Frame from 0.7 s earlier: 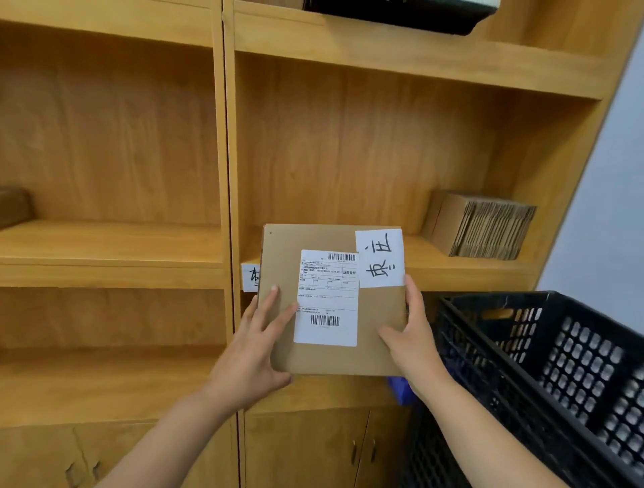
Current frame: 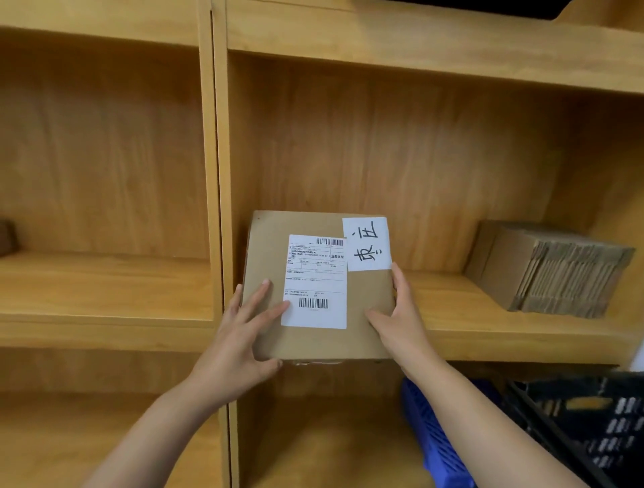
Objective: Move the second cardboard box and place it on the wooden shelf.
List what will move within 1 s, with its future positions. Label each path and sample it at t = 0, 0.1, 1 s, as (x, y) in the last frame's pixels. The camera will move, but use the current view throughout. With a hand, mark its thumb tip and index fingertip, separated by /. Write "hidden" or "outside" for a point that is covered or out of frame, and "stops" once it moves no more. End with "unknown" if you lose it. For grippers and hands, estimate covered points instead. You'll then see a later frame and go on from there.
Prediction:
left hand: (282, 360)/(291, 305) (283, 354)/(291, 302) (274, 328)/(282, 287)
right hand: (369, 311)/(389, 260) (367, 308)/(382, 259) (356, 317)/(350, 280)

